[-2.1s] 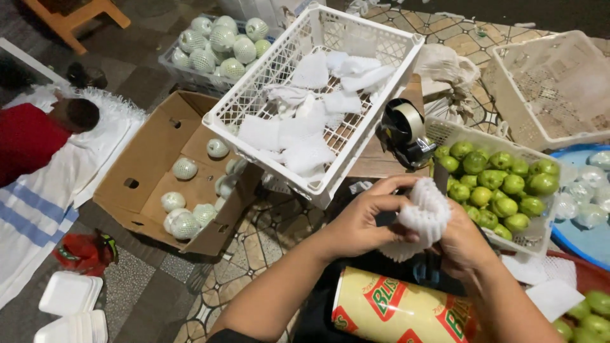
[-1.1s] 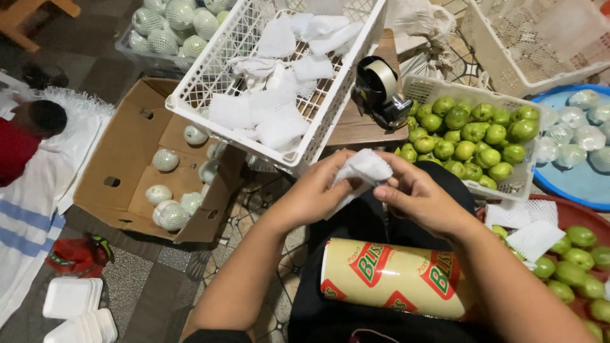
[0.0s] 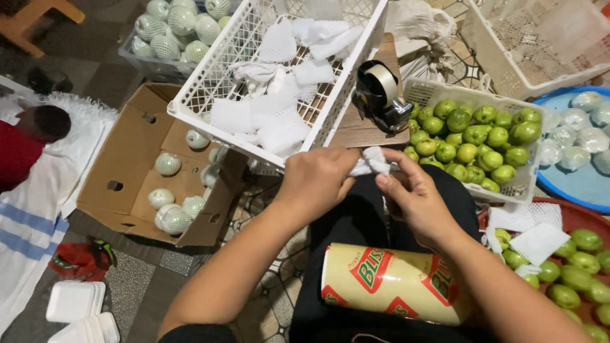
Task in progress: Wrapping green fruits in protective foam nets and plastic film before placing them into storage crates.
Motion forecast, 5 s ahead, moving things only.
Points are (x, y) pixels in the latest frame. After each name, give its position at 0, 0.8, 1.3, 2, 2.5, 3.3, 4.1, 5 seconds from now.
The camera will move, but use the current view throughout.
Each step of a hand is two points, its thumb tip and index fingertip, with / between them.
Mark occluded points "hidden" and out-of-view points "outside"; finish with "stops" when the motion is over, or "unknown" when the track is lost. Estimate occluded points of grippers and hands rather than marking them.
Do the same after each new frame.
blue-handled knife: (386, 205) (385, 196) (384, 194) (368, 150) (372, 127) (417, 96) (445, 123) (378, 174)
white foam net sleeve: (368, 164) (372, 163) (365, 159) (281, 116) hidden hidden hidden hidden
white foam net sleeve: (335, 43) (335, 43) (335, 43) (335, 43) (323, 37) (374, 102) (384, 121) (343, 158)
left hand: (352, 169)/(355, 160) (349, 174)/(364, 159) (343, 174)/(361, 154) (294, 129)/(284, 112) (322, 57)/(320, 55) (352, 115)/(361, 110) (351, 147)/(299, 96) (347, 177)/(342, 158)
right hand: (382, 173)/(383, 154) (384, 167)/(386, 152) (386, 169)/(382, 153) (354, 128)/(348, 119) (362, 80)/(353, 83) (395, 93)/(394, 102) (398, 134)/(413, 125) (364, 165)/(352, 135)

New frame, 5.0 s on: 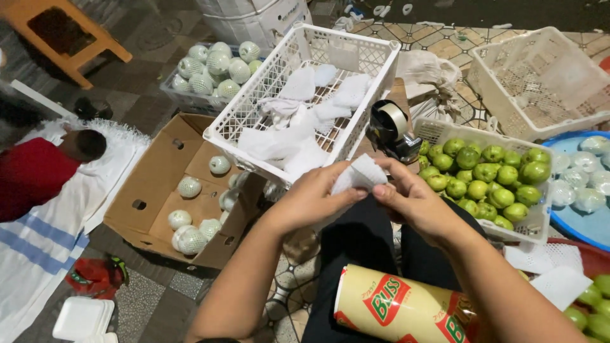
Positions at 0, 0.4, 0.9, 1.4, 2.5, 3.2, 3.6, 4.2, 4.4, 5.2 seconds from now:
blue-handled knife: (389, 195) (385, 201) (387, 197) (390, 201) (349, 152) (369, 107) (383, 105) (383, 135) (370, 161) (372, 189)
white foam net sleeve: (358, 177) (369, 169) (365, 167) (368, 170) (328, 167) hidden hidden hidden hidden hidden
white foam net sleeve: (298, 85) (298, 85) (298, 85) (298, 85) (298, 85) (283, 83) (331, 63) (354, 147) (351, 182) (341, 165)
left hand: (361, 195)/(357, 179) (361, 180)/(350, 176) (350, 186)/(354, 169) (353, 191)/(357, 174) (319, 169)/(330, 148) (308, 92)/(300, 94) (313, 71)/(295, 64) (337, 127)/(357, 131) (323, 136)/(355, 159) (340, 184)/(344, 160)
right hand: (377, 185)/(367, 159) (377, 177)/(370, 163) (378, 172)/(372, 159) (382, 173)/(378, 162) (333, 122)/(331, 122) (368, 77)/(354, 79) (362, 92)/(372, 83) (343, 157)/(362, 134) (341, 176)/(347, 147) (356, 179)/(345, 148)

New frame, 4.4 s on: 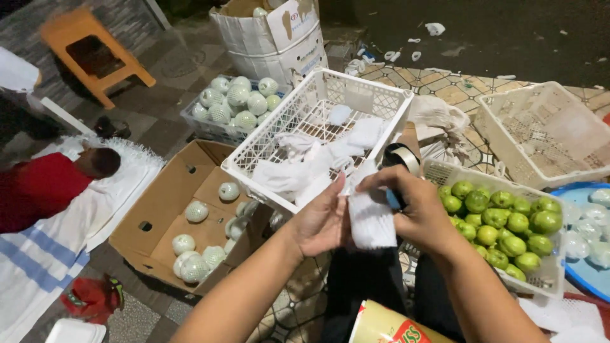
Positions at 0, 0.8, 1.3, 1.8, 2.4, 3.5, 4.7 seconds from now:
blue-handled knife: (393, 198) (394, 226) (375, 213) (380, 218) (383, 218) (383, 224) (443, 169)
white foam net sleeve: (372, 217) (363, 199) (371, 191) (370, 190) (368, 189) (361, 209) hidden
left hand: (347, 169)/(377, 194) (361, 218)/(366, 194) (352, 197)/(353, 199) (352, 205)/(355, 192) (353, 208)/(358, 194) (350, 229)/(353, 221) (347, 140)/(334, 135)
right hand: (362, 210)/(371, 183) (378, 214)/(368, 182) (374, 199)/(373, 185) (378, 198)/(378, 188) (381, 196)/(379, 184) (373, 201)/(367, 190) (427, 172)/(430, 166)

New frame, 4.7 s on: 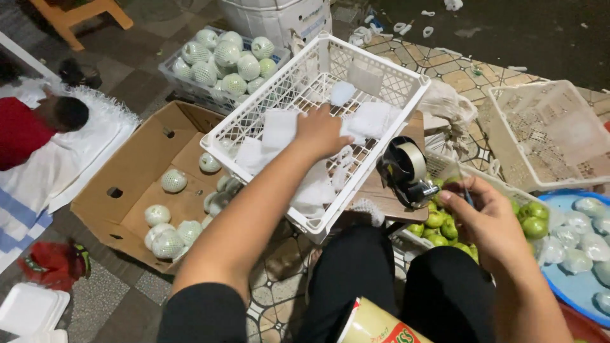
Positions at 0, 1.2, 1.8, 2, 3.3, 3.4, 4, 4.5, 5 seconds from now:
blue-handled knife: (465, 195) (454, 230) (437, 256) (433, 246) hidden hidden (419, 237) (422, 240) (427, 245)
wide white foam net: (370, 120) (406, 223) (396, 246) (386, 247) (419, 233) (421, 227) (393, 247) (369, 240) (370, 253)
left hand: (351, 141)/(337, 132) (402, 245)/(408, 183) (406, 244)/(382, 226) (394, 240)/(378, 219) (369, 268)/(380, 242) (377, 270)/(374, 244) (351, 263)/(350, 263) (348, 266)/(343, 227) (322, 267)/(339, 232)
right hand: (447, 196)/(450, 190) (420, 223)/(432, 223) (413, 248)/(408, 242) (398, 264)/(399, 239) (446, 227)/(433, 221) (443, 230)/(435, 207) (399, 253)/(397, 243) (403, 254)/(400, 235) (415, 261)/(408, 234)

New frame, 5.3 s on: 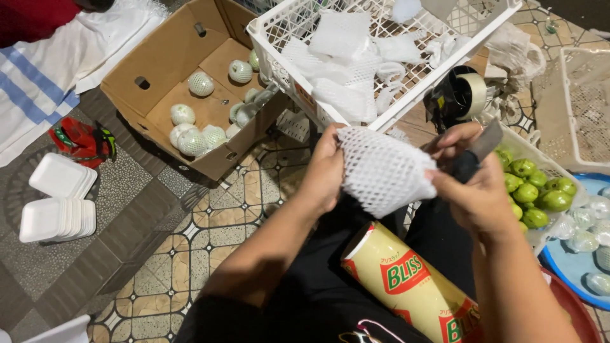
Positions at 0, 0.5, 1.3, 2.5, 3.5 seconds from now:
blue-handled knife: (467, 164) (472, 159) (458, 163) (424, 163) (438, 158)
wide white foam net: (384, 171) (384, 177) (384, 177) (372, 150) (373, 151)
left hand: (352, 144)/(356, 135) (355, 168)/(360, 151) (360, 165)/(362, 157) (329, 155)/(357, 141) (348, 167)/(343, 132)
right hand: (431, 183)/(447, 142) (438, 172)/(457, 139) (433, 170)/(445, 129) (399, 169)/(410, 159) (406, 168)/(415, 145)

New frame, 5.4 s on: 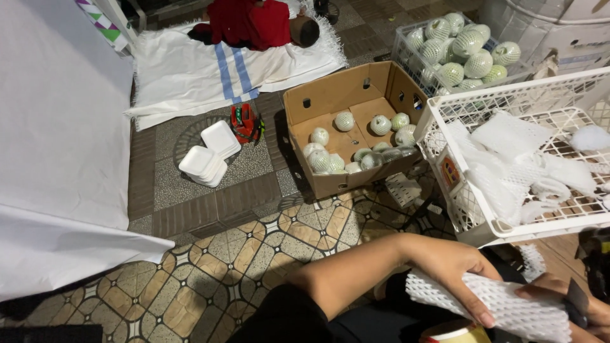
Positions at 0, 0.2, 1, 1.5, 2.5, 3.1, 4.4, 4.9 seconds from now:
blue-handled knife: hidden (570, 301) (514, 285) (522, 304) (532, 292) (529, 299) (562, 304) outside
wide white foam net: (491, 305) (488, 302) (477, 250) (493, 259) (524, 253) (521, 247) (522, 303) hidden
left hand: (479, 320)/(484, 311) (473, 318)/(479, 307) (481, 272)/(479, 254) (484, 257)/(485, 253) (500, 258)/(488, 247) (489, 247)/(502, 240) (522, 279)/(544, 277) (551, 135)/(569, 100)

